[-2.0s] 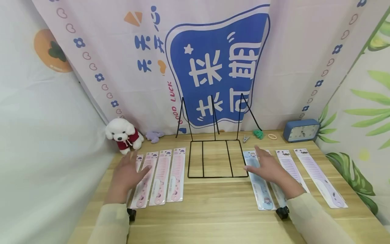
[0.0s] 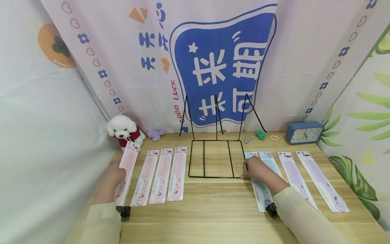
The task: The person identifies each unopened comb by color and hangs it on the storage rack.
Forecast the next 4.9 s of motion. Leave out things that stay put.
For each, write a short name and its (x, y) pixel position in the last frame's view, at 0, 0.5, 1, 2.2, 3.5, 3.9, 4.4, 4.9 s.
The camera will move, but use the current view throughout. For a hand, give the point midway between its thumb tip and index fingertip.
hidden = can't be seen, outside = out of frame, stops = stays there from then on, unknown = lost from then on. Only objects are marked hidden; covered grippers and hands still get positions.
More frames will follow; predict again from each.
pink packaged comb: (127, 171) (150, 150) (164, 155) (174, 152) (188, 123) stops
left hand: (117, 166) (141, 152) (153, 156) (164, 151) (178, 127) (178, 126) (175, 127) (154, 150)

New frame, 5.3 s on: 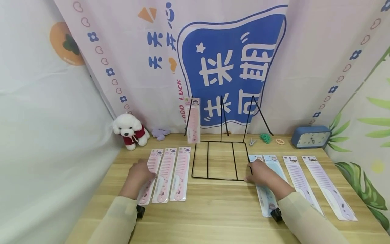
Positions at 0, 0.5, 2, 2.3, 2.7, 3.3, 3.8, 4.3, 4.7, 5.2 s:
pink packaged comb: (151, 176) (150, 174) (182, 159) (183, 158) (184, 157) (187, 144) (190, 132) (190, 128) (192, 125) (194, 123)
left hand: (144, 168) (137, 167) (172, 160) (172, 160) (174, 159) (177, 143) (179, 131) stops

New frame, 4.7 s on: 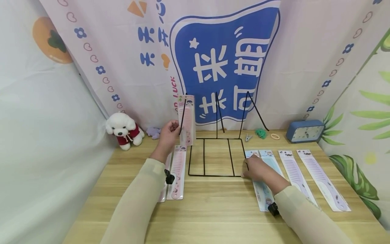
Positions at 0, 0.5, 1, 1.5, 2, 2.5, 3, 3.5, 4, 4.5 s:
pink packaged comb: (168, 165) (168, 165) (168, 165) (160, 175) (158, 172) (154, 152) (164, 156) (177, 159) (178, 156) (181, 143)
left hand: (175, 126) (173, 128) (161, 157) (155, 170) (150, 168) (145, 151) (156, 158) (166, 162) (168, 159) (171, 143)

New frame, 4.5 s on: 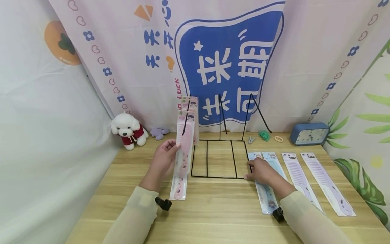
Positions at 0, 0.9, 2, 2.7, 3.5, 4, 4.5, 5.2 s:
pink packaged comb: (185, 144) (188, 128) (192, 126) stops
pink packaged comb: (180, 180) (180, 180) (180, 180) (172, 171) (157, 162) (161, 147) (181, 158) (179, 156)
left hand: (175, 144) (178, 131) (178, 146) (165, 165) (148, 154) (152, 146) (167, 159) (168, 157)

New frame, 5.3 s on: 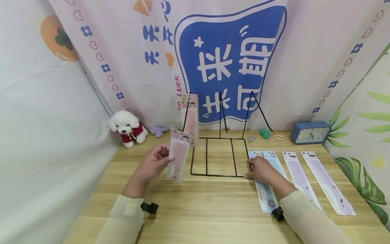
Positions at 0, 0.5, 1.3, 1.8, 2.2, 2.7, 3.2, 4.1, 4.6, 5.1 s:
pink packaged comb: (179, 156) (181, 153) (187, 134) (188, 131) (190, 127) stops
left hand: (167, 155) (170, 152) (178, 132) (179, 129) (181, 129) (181, 131) (177, 144) (190, 165) stops

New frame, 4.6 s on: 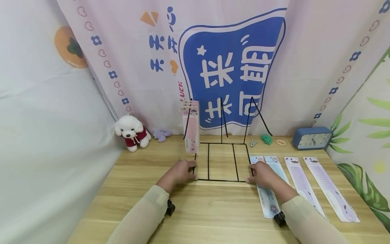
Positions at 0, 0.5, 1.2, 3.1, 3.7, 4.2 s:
purple packaged comb: (330, 189) (330, 189) (330, 189) (329, 176) (313, 150) (272, 158)
right hand: (242, 172) (242, 172) (244, 167) (334, 173) (307, 159) (269, 165)

